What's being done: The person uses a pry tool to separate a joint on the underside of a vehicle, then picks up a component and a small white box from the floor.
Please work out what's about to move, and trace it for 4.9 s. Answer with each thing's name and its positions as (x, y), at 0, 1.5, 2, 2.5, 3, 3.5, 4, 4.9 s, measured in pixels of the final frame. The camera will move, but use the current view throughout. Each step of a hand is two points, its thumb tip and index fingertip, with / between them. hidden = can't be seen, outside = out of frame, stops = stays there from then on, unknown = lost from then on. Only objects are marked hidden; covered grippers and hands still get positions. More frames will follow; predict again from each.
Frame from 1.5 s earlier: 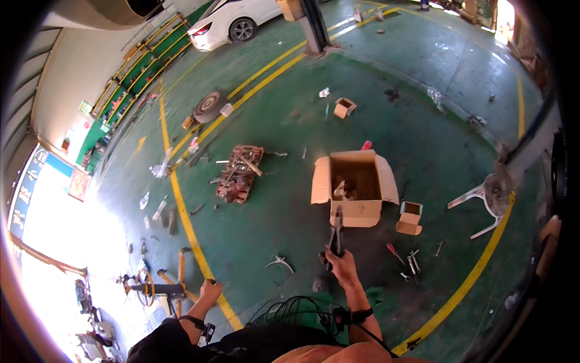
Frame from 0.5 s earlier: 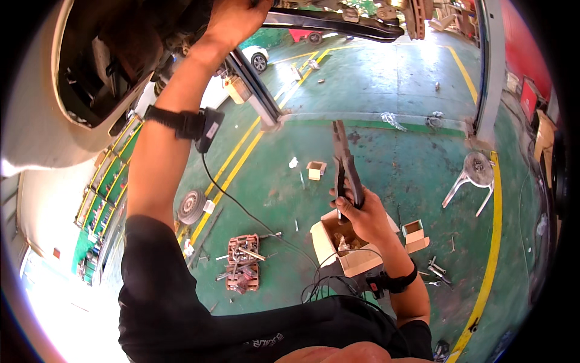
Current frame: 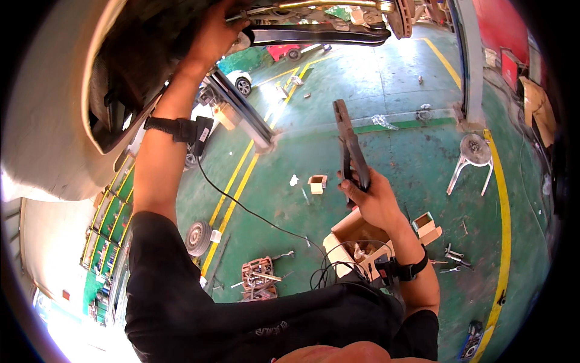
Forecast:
black-handled pliers: (351, 145) (256, 60) (255, 63) (254, 63) (255, 70) (261, 68) (264, 63) (250, 76)
left hand: (249, 20)/(250, 3) (223, 41)/(236, 10) (227, 41)/(240, 10) (219, 40)/(208, 11) (226, 40)/(205, 11) (228, 31)/(224, 8) (236, 28)/(241, 5) (234, 29)/(220, 2)
right hand: (345, 184)/(346, 171) (261, 94)/(263, 92) (254, 97)/(262, 99) (259, 93)/(262, 94) (255, 98)/(256, 95) (267, 94)/(269, 90) (263, 93)/(270, 81) (254, 89)/(258, 89)

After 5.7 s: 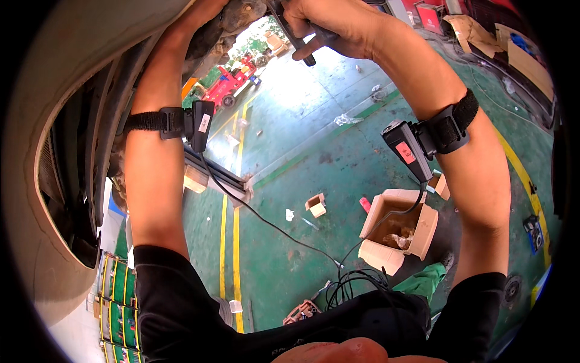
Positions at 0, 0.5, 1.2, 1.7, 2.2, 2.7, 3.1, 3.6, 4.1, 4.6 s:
black-handled pliers: (281, 16) (275, 14) (295, 13) (300, 10) (293, 14) (286, 14) (282, 12) (264, 14) (257, 14) (263, 13)
right hand: (293, 24)/(297, 24) (285, 25)/(295, 32) (308, 35)/(302, 34) (318, 38)/(307, 31) (305, 45)/(298, 39) (299, 48)/(294, 41) (293, 47)/(289, 44) (281, 49)/(275, 51) (276, 50)/(272, 51) (283, 46)/(277, 42)

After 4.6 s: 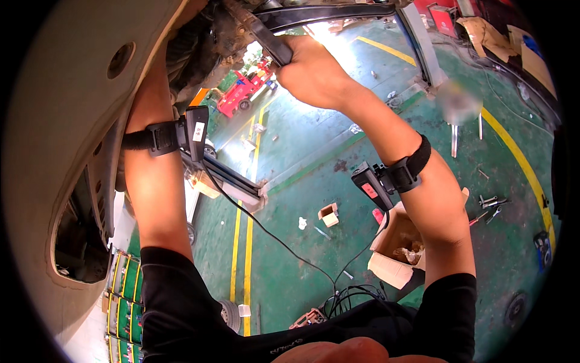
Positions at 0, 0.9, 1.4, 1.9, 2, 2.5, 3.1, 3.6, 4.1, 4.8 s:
black-handled pliers: (263, 34) (255, 30) (258, 40) (254, 45) (250, 44) (247, 47) (262, 37) (268, 31) (256, 40) (238, 49)
left hand: outside/(215, 1) outside/(194, 7) outside/(192, 3) outside/(192, 2) outside outside/(190, 4) outside/(194, 3) outside/(195, 0) outside/(189, 7) outside/(193, 8)
right hand: (285, 71)/(280, 64) (282, 71)/(280, 75) (278, 80)/(278, 76) (267, 91)/(277, 96) (261, 85)/(269, 91) (255, 85)/(258, 76) (285, 68)/(285, 63) (291, 64)/(294, 67) (277, 79)/(283, 79) (247, 99)/(252, 87)

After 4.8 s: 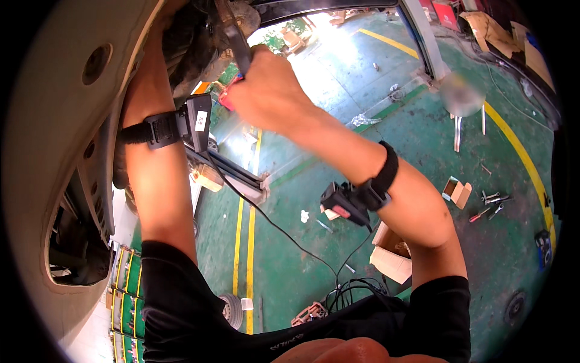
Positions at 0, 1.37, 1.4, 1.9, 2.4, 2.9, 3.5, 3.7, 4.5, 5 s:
black-handled pliers: (236, 39) (248, 34) (250, 34) (255, 36) (267, 24) (261, 17) (254, 28) (258, 44) (409, 205) (413, 207)
left hand: outside outside outside outside outside outside outside outside (187, 17)/outside (194, 14)/(181, 0)
right hand: (247, 91)/(251, 78) (268, 71)/(273, 55) (268, 70)/(274, 53) (263, 65)/(267, 51) (287, 50)/(288, 40) (292, 59)/(301, 51) (276, 68)/(287, 71) (277, 90)/(285, 93) (405, 219)/(400, 211) (414, 221)/(407, 216)

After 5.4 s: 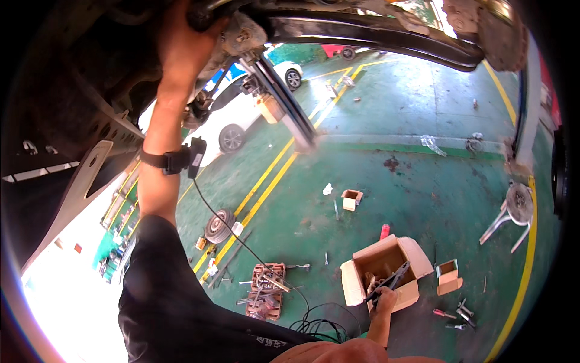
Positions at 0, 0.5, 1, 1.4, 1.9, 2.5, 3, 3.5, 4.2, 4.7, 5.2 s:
black-handled pliers: (391, 280) (389, 302) (404, 348) outside (430, 358) (310, 362) (271, 361) (284, 335) (289, 331) (273, 343) (258, 342)
left hand: (231, 14)/outside (217, 17)/outside (229, 19)/outside (249, 27)/outside (370, 316)/(381, 319) (309, 341)/(311, 344) (266, 351)/(266, 354) (282, 323)/(282, 327) (287, 319)/(287, 323) (268, 333)/(268, 335) (251, 336)/(251, 338)
right hand: (380, 289)/(380, 283) (375, 310)/(375, 305) (400, 349)/(404, 343) outside (412, 362)/(418, 358) (326, 362)/(344, 353) (493, 44)/(506, 77) (476, 13)/(506, 29) (491, 43)/(493, 9) (493, 38)/(496, 13) (452, 177)/(460, 160)

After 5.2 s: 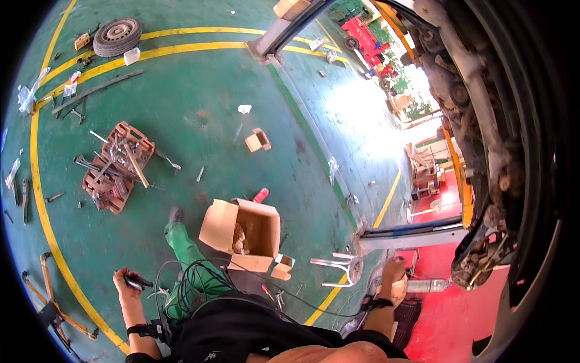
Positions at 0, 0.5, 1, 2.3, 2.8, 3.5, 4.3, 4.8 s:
black-handled pliers: (135, 280) (116, 207) (122, 173) (128, 129) (132, 137) (125, 131) (131, 132) (127, 136)
left hand: (123, 266)/(125, 272) (111, 191)/(111, 195) (119, 159)/(119, 162) (131, 117)/(130, 120) (134, 128)/(134, 129) (133, 125)/(132, 127) (135, 122)/(134, 124) (130, 128)/(129, 130)
right hand: (395, 259)/(403, 257) (345, 106)/(350, 100) outside outside/(433, 2) outside outside outside outside

